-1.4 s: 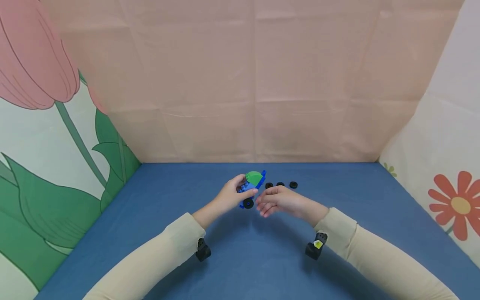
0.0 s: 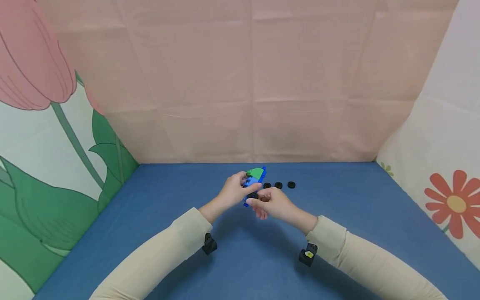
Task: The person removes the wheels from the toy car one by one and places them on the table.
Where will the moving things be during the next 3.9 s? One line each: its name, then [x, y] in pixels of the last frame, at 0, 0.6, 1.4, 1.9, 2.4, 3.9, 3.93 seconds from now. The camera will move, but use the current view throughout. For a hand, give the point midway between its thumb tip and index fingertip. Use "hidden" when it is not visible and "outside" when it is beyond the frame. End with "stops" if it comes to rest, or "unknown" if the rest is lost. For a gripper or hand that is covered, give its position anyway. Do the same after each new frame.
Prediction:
small black toy wheel: [253, 197] [253, 195] [283, 173] [299, 173] [305, 181] [303, 185] [303, 185]
right hand: [248, 207] [247, 204] [281, 174] [299, 175] [306, 179] [297, 168] [297, 168]

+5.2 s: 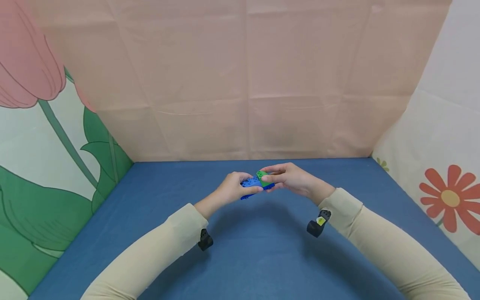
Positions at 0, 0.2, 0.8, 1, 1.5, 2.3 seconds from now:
blue and green toy block car: [257, 183] [258, 183] [253, 174] [251, 171] [246, 173] [244, 196]
left hand: [256, 186] [257, 187] [246, 176] [242, 172] [233, 173] [230, 196]
right hand: [258, 175] [258, 177] [257, 169] [256, 167] [250, 170] [247, 191]

